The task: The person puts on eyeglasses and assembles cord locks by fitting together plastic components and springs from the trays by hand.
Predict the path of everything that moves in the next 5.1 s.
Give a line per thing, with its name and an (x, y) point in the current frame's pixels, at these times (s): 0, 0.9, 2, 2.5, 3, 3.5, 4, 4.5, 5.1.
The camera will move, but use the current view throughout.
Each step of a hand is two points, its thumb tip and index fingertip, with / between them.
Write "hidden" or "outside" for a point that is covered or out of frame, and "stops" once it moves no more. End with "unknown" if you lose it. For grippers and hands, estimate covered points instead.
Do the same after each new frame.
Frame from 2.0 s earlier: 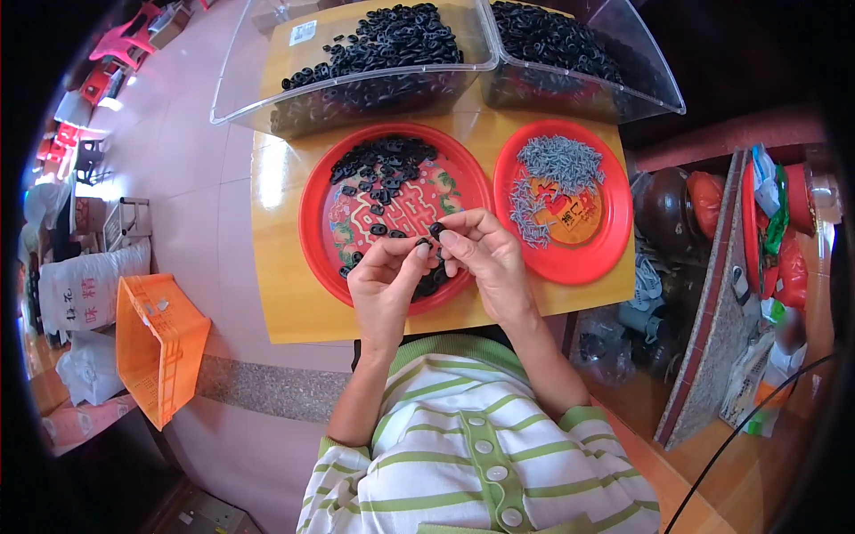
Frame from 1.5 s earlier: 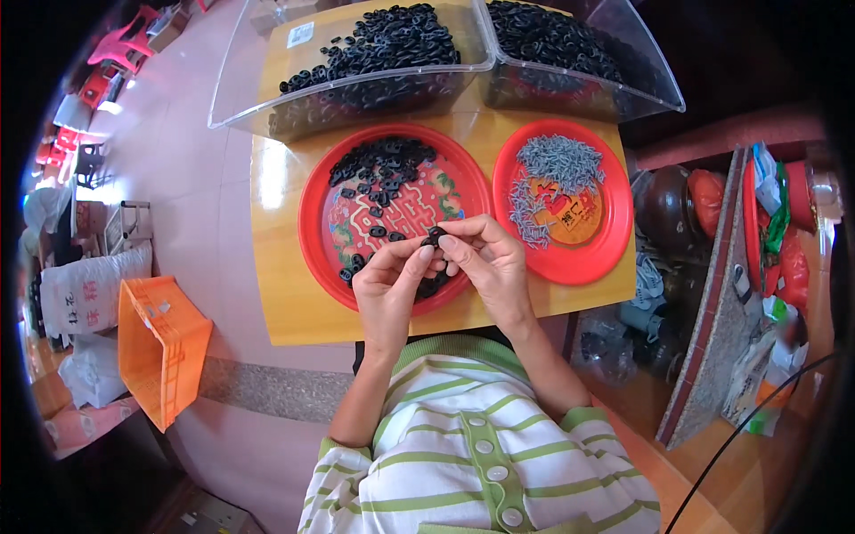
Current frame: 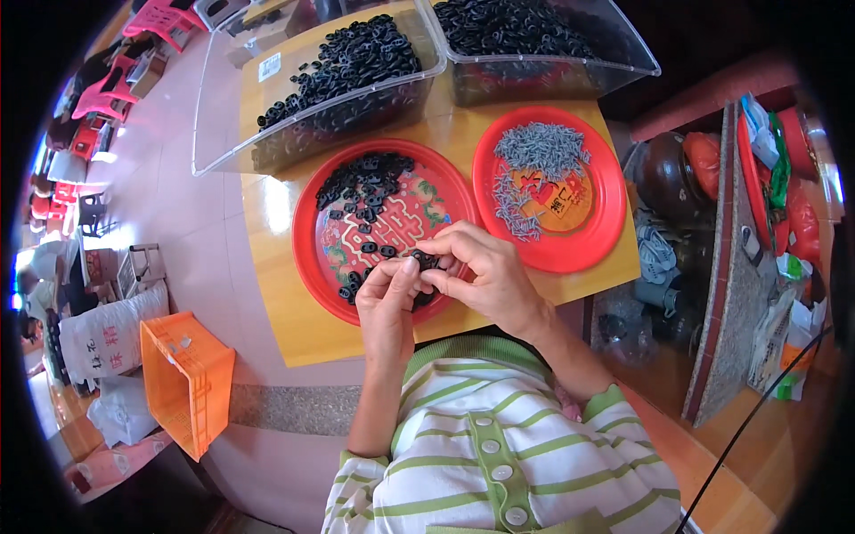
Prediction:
black cord lock plunger: hidden hidden hidden hidden (380, 236) (510, 238) hidden hidden (484, 245)
small metal spring: hidden hidden hidden hidden hidden (532, 234) (533, 237) (535, 226) (503, 237)
left hand: (407, 263)/(415, 266) (422, 277)/(418, 259) (359, 249)/(357, 238) (363, 233)/(359, 226) (371, 235)/(379, 238) (522, 245)/(520, 226) (525, 246)/(520, 238) (523, 238)/(522, 217) (479, 246)/(483, 231)
right hand: (433, 275)/(429, 248) (440, 282)/(433, 254) (573, 70)/(573, 50) (569, 217)/(571, 209) (553, 217)/(554, 210) (546, 229)/(542, 230) (543, 238)/(540, 236) (548, 228)/(547, 227) (518, 240)/(518, 234)

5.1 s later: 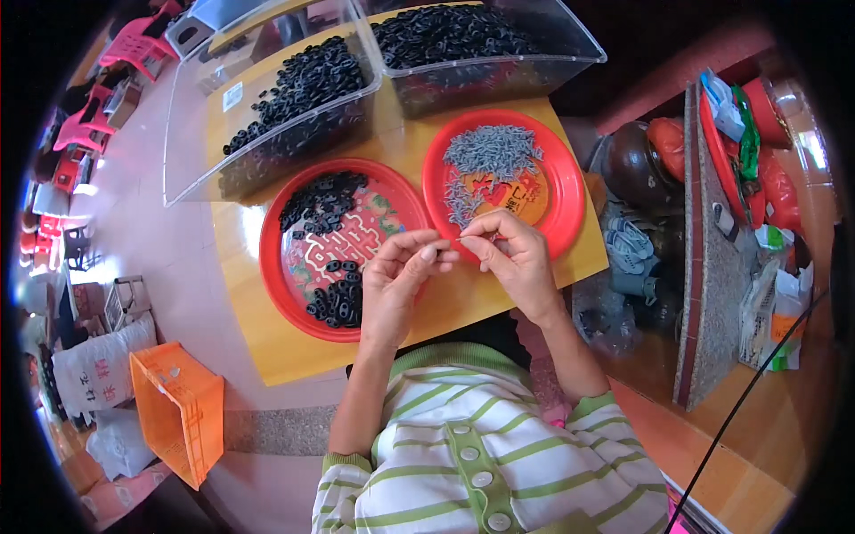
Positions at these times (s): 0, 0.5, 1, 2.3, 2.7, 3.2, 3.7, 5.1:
black cord lock plunger: (438, 251) (396, 265) (400, 264) (367, 291) (344, 309) (342, 292) (368, 275) (389, 269)
small metal spring: (456, 240) (415, 265) (406, 265) (370, 289) hidden hidden hidden hidden
black oval cord lock housing: hidden hidden hidden (343, 266) (343, 266) (362, 271) (385, 259) (393, 263)
left hand: (433, 252)/(436, 237) (391, 272)/(400, 267) (390, 271)/(400, 266) (365, 300)/(372, 298) (343, 316)/(346, 311) (341, 297)/(340, 295) (367, 281)/(364, 279) (386, 275)/(388, 271)
right hand: (470, 242)/(470, 236) (430, 265)/(430, 256) (421, 265)/(414, 260) (384, 282)/(381, 276) (357, 266)/(355, 255) (375, 268)/(370, 259) (404, 262)/(393, 247) (407, 265)/(397, 256)

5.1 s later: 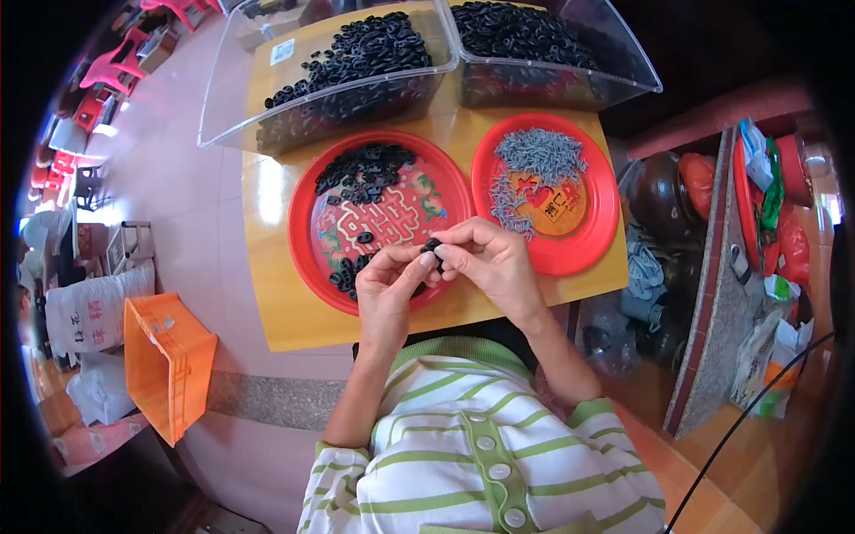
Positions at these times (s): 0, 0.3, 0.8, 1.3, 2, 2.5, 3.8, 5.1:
black oval cord lock housing: (433, 244) (428, 245) (434, 242) (459, 254) hidden hidden hidden hidden
black cord lock plunger: hidden hidden hidden hidden hidden hidden (366, 226) (433, 261)
left hand: (422, 256)/(425, 252) (416, 251)/(425, 254) (416, 254)/(421, 239) (449, 264)/(448, 249) (340, 222)/(319, 191) (388, 198)/(379, 156) (362, 234)/(364, 220) (427, 261)/(430, 250)
right hand: (447, 249)/(437, 238) (439, 253)/(431, 238) (440, 262)/(440, 234) (463, 267)/(459, 249) (571, 68)/(573, 47) (542, 210)/(544, 198) (541, 219)/(549, 215) (496, 249)/(495, 241)

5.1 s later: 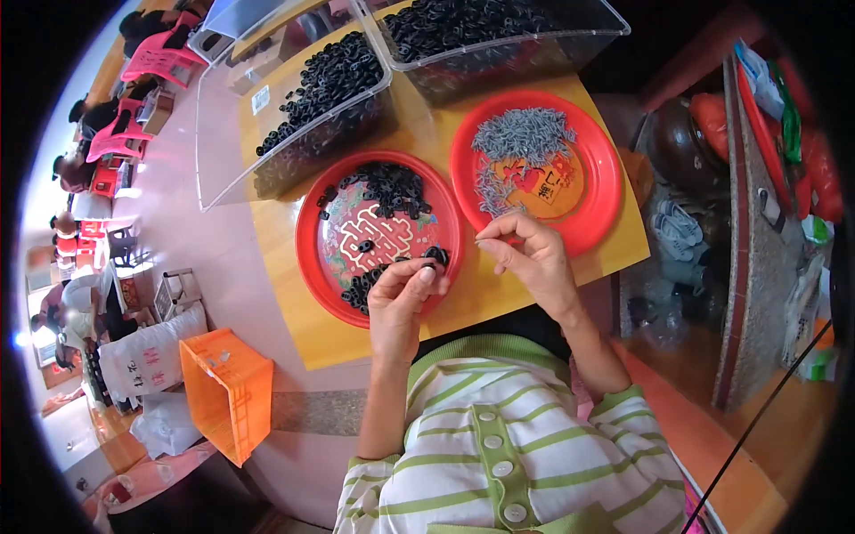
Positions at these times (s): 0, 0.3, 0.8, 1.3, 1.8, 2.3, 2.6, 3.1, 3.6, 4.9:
black cord lock plunger: (430, 268) (428, 261) (415, 267) (418, 260) (424, 261) (425, 268) (426, 267) (423, 264) (414, 267) (336, 285)
small metal spring: (476, 242) (447, 255) (432, 260) (436, 257) (433, 262) (431, 267) (431, 267) (428, 266) hidden hidden
left hand: (424, 270)/(426, 259) (418, 266)/(424, 253) (411, 273)/(413, 262) (408, 266)/(411, 249) (419, 267)/(422, 254) (415, 272)/(424, 264) (417, 272)/(425, 265) (418, 271)/(425, 266) (409, 271)/(418, 268) (333, 290)/(335, 283)
right hand: (486, 247)/(485, 239) (459, 261)/(458, 253) (445, 261)/(443, 255) (451, 257)/(448, 250) (450, 261)/(446, 252) (445, 268)/(442, 261) (444, 270)/(444, 265) (439, 268)/(438, 260) (429, 271)/(425, 263) (380, 251)/(371, 240)

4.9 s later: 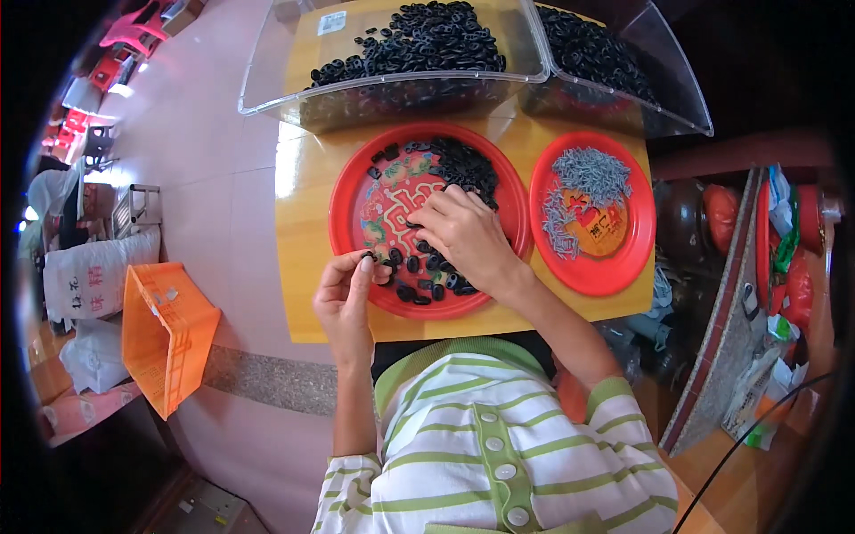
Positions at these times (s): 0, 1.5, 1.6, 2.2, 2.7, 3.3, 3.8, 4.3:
black cord lock plunger: (369, 256) (447, 244) (444, 244) (453, 240) (456, 240) (464, 242) (468, 243) hidden
left hand: (365, 262)/(368, 254) (439, 250)/(443, 244) (438, 250)/(444, 244) (451, 248)/(455, 238) (451, 245)/(453, 239) (457, 247)/(459, 240) (461, 251)/(464, 239) (455, 245)/(460, 250)
right hand: (426, 233)/(422, 219) (476, 232)/(474, 216) (480, 235)/(479, 219) (494, 243)/(492, 235) (492, 241)/(484, 240) (492, 244)/(485, 245) (489, 246)/(484, 249) (481, 263)/(483, 245)

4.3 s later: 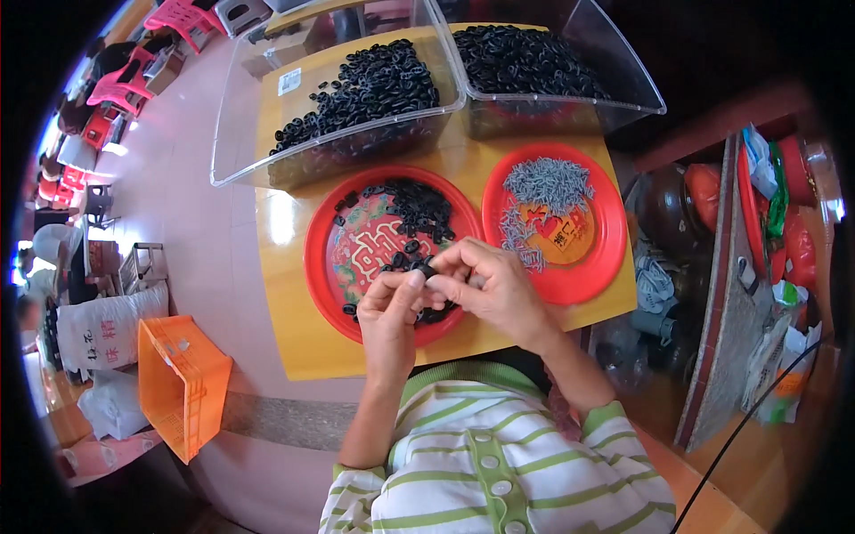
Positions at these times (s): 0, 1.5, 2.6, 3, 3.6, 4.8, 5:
black oval cord lock housing: (426, 271) (452, 299) (447, 294) (442, 296) hidden hidden hidden
left hand: (413, 277)/(420, 281) (440, 303)/(440, 292) (436, 307)/(432, 284) (435, 307)/(430, 291) outside (352, 231)/(352, 221) (350, 241)/(348, 229)
right hand: (437, 290)/(439, 273) (450, 313)/(452, 290) (453, 309)/(452, 282) (449, 311)/(449, 289) (579, 86)/(582, 67) (458, 285)/(458, 274) (535, 252)/(537, 244)

